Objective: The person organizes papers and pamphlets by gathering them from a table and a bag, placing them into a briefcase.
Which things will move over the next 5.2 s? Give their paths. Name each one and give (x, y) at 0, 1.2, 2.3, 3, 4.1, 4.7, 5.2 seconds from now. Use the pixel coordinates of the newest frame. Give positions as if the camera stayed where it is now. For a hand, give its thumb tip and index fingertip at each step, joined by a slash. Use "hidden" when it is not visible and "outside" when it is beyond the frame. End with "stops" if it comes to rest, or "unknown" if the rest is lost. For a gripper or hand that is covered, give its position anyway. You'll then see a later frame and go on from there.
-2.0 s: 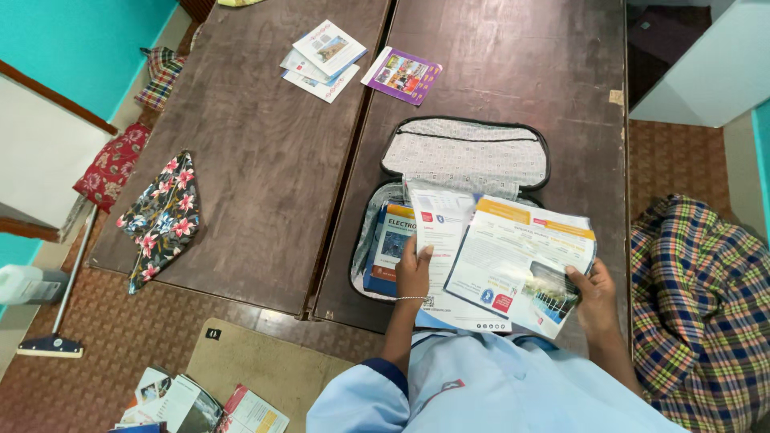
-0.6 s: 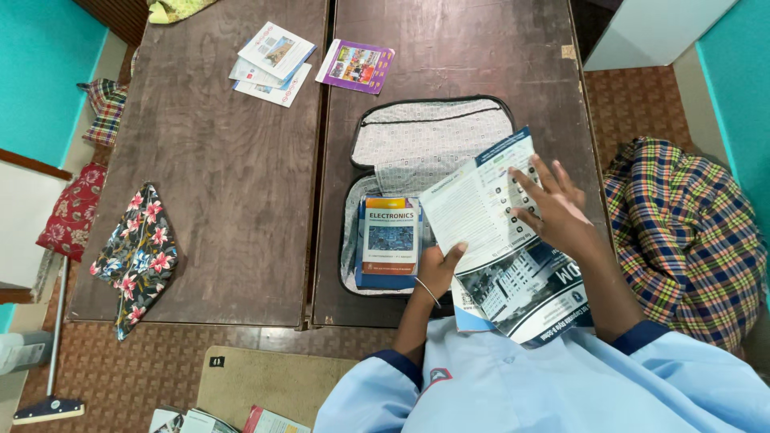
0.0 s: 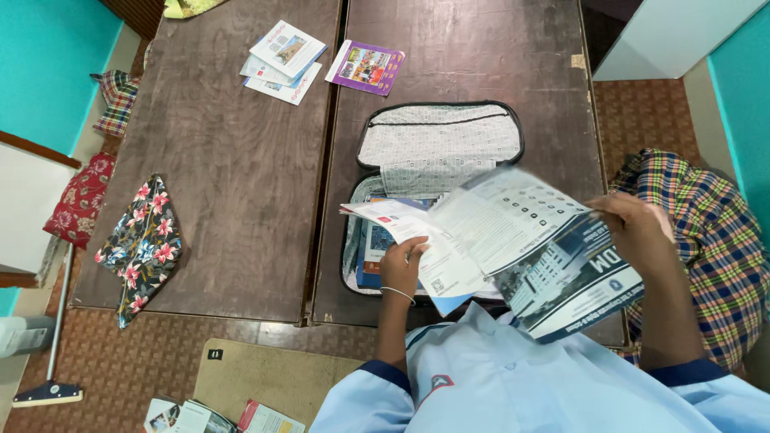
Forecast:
PGDM brochure: (535, 253) (476, 266) (451, 270) (464, 227) (461, 217) hidden hidden
MBA Global brochure: (431, 255) (570, 278) (419, 299) (375, 253) (412, 245) (432, 217) (439, 256)
left hand: (426, 246)/(423, 238) (465, 268)/(471, 264) (409, 264)/(414, 262) (365, 247)/(366, 242) (396, 250)/(385, 232) (399, 233)/(391, 218) (385, 252)/(383, 244)
right hand: (599, 211)/(586, 202) (472, 246)/(482, 203) (488, 286)/(497, 261) (494, 252)/(499, 237) (475, 246)/(491, 225) (485, 247)/(480, 236) (469, 254)/(463, 234)

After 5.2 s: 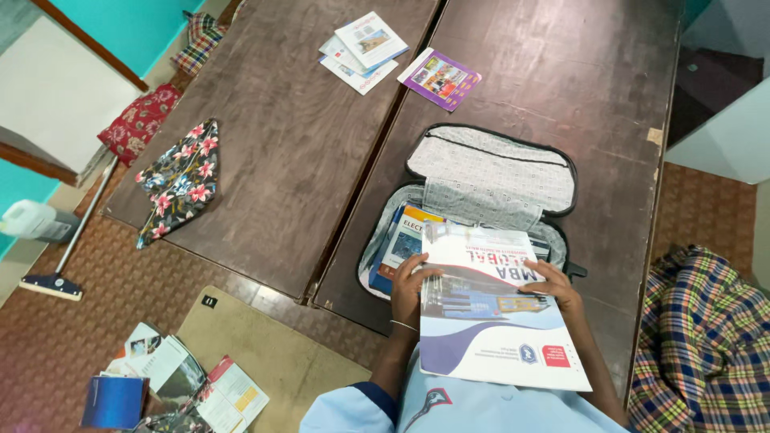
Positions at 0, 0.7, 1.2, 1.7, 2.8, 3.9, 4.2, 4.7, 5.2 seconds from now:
MBA Global brochure: (493, 306) (476, 294) (472, 258) (490, 242) (505, 293) (506, 264) (501, 263) (482, 267) (482, 267)
left hand: (442, 284)/(441, 275) (442, 286)/(412, 254) (481, 291)/(475, 271) (447, 269)/(441, 246) (477, 338)/(457, 299) (477, 294)/(471, 261) (486, 301)/(476, 275) (457, 298)/(451, 284) (435, 333)/(421, 322)
right hand: (522, 311)/(522, 290) (519, 301)/(527, 288) (485, 321)/(479, 299) (556, 297)/(584, 264) (544, 337)/(554, 327) (526, 301)/(539, 300) (509, 310)/(533, 300) (451, 316)/(439, 301) (462, 322)/(452, 310)

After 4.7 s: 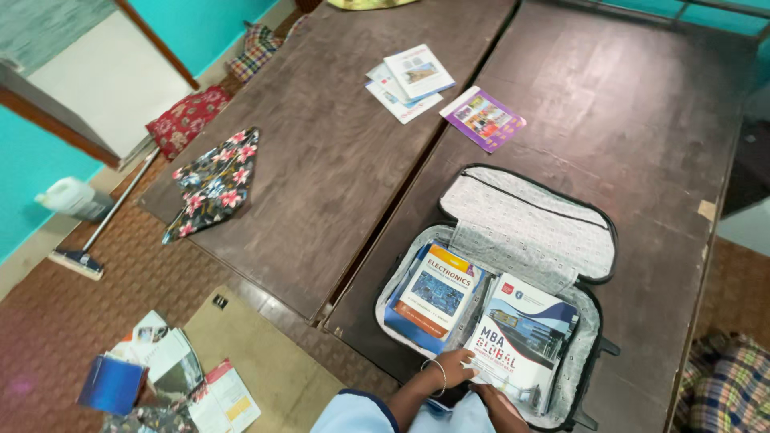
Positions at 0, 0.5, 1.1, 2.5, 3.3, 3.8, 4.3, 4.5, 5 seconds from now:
left hand: (482, 373)/(475, 354) (452, 414)/(436, 394) outside/(390, 411) (254, 339)/(261, 322) (297, 270)/(305, 264) (332, 226)/(330, 202) (337, 216)/(318, 193) (335, 222)/(316, 199) (315, 202)/(308, 186)
right hand: (472, 396)/(462, 375) (486, 407)/(475, 388) outside/(409, 421) (307, 326)/(313, 316) (304, 280)/(313, 273) (328, 233)/(342, 228) (376, 173)/(392, 159) (385, 152)/(402, 135) (391, 138)/(406, 120)

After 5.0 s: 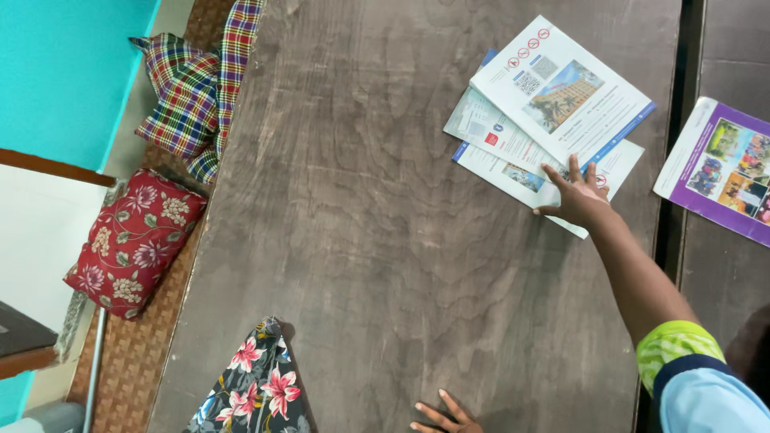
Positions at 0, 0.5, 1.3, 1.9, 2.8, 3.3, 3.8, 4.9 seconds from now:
purple-backed DBS brochure: (724, 171) (724, 171) (724, 171) (724, 171) (724, 171) outside (756, 215) outside
white and blue Lexicon brochure: (562, 95) (563, 113) (524, 320) outside outside outside stops
pair of white and blue pamphlets: (511, 156) (501, 146) (461, 350) outside stops
left hand: (448, 397)/(425, 377) (464, 406)/(431, 377) outside/(434, 388) outside outside outside outside outside
right hand: (534, 219)/(543, 168) (551, 193)/(547, 177) (522, 409)/(511, 375) outside (670, 375)/(678, 351) (668, 235)/(675, 206) (652, 273)/(677, 243) outside

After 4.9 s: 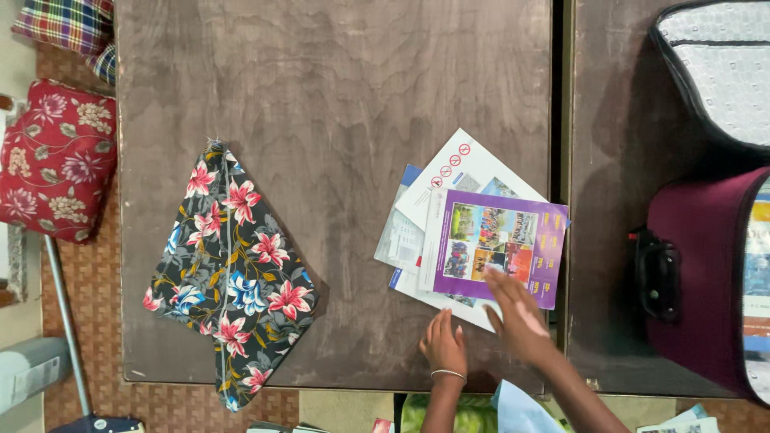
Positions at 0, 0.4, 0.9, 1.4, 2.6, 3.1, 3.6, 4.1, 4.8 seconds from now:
purple-backed DBS brochure: (497, 248) (490, 245) (482, 231) (488, 273) outside outside outside outside outside
white and blue Lexicon brochure: (467, 172) (467, 172) (444, 174) (481, 188) outside outside outside outside outside
left hand: (460, 330)/(450, 310) (446, 292)/(434, 273) (437, 259)/(420, 244) (445, 287)/(441, 275) outside outside outside outside outside
right hand: (486, 307)/(485, 272) (505, 255)/(516, 206) (501, 241)/(538, 195) (540, 291)/(547, 282) outside outside outside unknown

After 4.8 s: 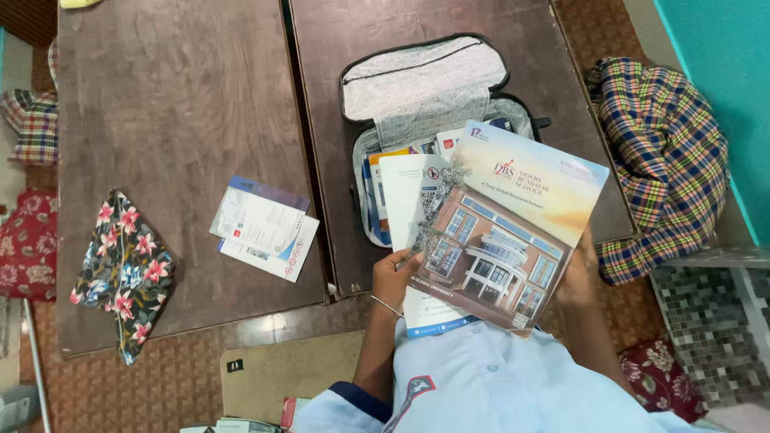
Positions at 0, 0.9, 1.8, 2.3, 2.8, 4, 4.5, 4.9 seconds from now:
purple-backed DBS brochure: (505, 226) (491, 111) (533, 133) (499, 137) (494, 143) (533, 90) stops
white and blue Lexicon brochure: (415, 229) (410, 143) (460, 190) (448, 178) (430, 186) (480, 71) (498, 54) (490, 60)
left hand: (421, 257)/(421, 253) (438, 178)/(427, 177) (461, 202)/(455, 191) (450, 209)/(445, 190) (434, 215)/(430, 196) (471, 111)/(441, 91) (482, 97)/(438, 82) (475, 105)/(432, 89)
right hand: (570, 237)/(568, 215) (528, 163)/(550, 122) (567, 155)/(566, 122) (525, 158)/(531, 123) (522, 160)/(514, 147) (721, 186)/(698, 196) (763, 183)/(740, 196) (736, 194)/(714, 206)

